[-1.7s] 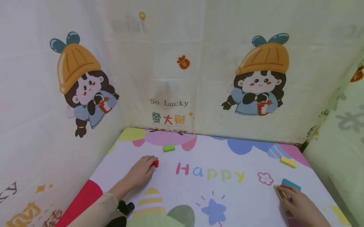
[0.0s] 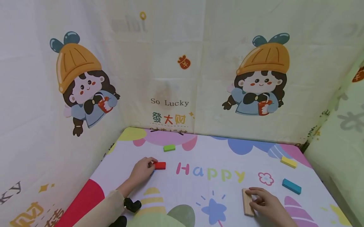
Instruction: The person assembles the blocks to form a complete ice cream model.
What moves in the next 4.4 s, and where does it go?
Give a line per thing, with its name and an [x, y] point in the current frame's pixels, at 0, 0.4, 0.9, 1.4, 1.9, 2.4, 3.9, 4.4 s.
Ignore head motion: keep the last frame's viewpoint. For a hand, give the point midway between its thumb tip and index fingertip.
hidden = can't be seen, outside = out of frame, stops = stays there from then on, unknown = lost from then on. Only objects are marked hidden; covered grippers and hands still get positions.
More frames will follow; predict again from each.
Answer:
red block: [159, 166] [165, 167] [175, 168] [182, 169] [192, 171] [200, 176] [209, 182] [210, 183]
long plain wooden block: [248, 202] [237, 203] [225, 205] [216, 206] [212, 206] stops
left hand: [154, 166] [161, 168] [172, 169] [179, 169] [188, 172] [197, 176] [201, 179] [202, 182]
right hand: [248, 200] [238, 202] [226, 205] [217, 206] [212, 206] [212, 206] [221, 183] [220, 186]

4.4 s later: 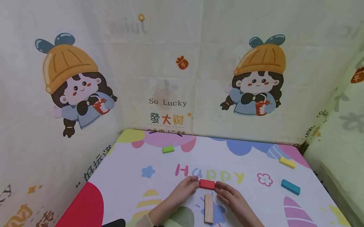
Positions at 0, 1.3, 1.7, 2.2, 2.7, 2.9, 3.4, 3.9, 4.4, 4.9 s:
blue block: [291, 187] [291, 187] [291, 187] [290, 186] [290, 186] [289, 186] [279, 183] [265, 179] [253, 178] [242, 176]
left hand: [200, 182] [208, 202] [210, 214] stops
right hand: [218, 187] [223, 194] [248, 196] [294, 193] [299, 195] [297, 195] [287, 191] [272, 185] [260, 181] [249, 180]

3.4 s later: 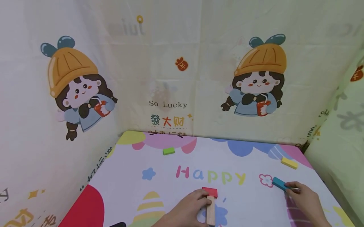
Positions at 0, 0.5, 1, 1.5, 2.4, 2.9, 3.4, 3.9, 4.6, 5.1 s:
blue block: [281, 184] [267, 180] [254, 179] [244, 177] [231, 177] [224, 177] [219, 177] [214, 178] stops
left hand: [213, 218] [213, 219] [213, 219] [213, 219] [213, 219] [214, 219] [214, 220] [214, 220] [205, 184] [197, 171]
right hand: [289, 192] [274, 186] [262, 182] [251, 181] [238, 181] [230, 181] [225, 181] [220, 181] [227, 173] [229, 171]

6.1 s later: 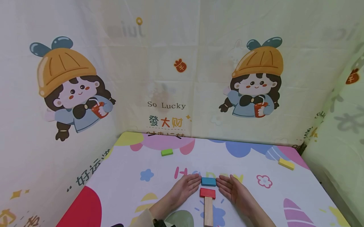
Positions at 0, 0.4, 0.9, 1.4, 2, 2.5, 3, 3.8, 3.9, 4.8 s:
left hand: [195, 175] [195, 177] [196, 181] [204, 190] [213, 215] stops
right hand: [225, 176] [226, 179] [225, 182] [225, 183] [236, 184] [255, 178] [269, 173] [292, 169] [292, 169] [288, 171]

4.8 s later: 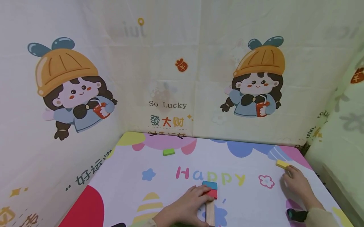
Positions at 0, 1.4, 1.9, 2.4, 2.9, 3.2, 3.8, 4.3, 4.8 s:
yellow block: [283, 165] [253, 166] [240, 166] [229, 166] [221, 167] [215, 168] [212, 169] stops
right hand: [290, 171] [258, 173] [245, 174] [234, 174] [225, 175] [220, 176] [221, 173] [231, 169] [229, 170]

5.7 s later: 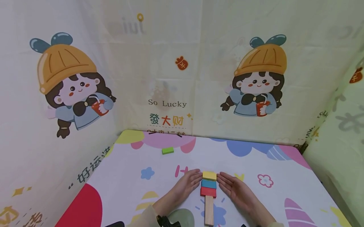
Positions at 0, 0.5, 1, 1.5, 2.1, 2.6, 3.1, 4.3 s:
green block: [168, 151] [168, 151] [168, 151] [168, 151] [168, 150] [168, 151] [173, 152] [194, 158]
left hand: [198, 172] [197, 174] [199, 179] [190, 171] [168, 158] [166, 157] [171, 159] [192, 165]
right hand: [227, 175] [225, 178] [217, 186] [210, 207] stops

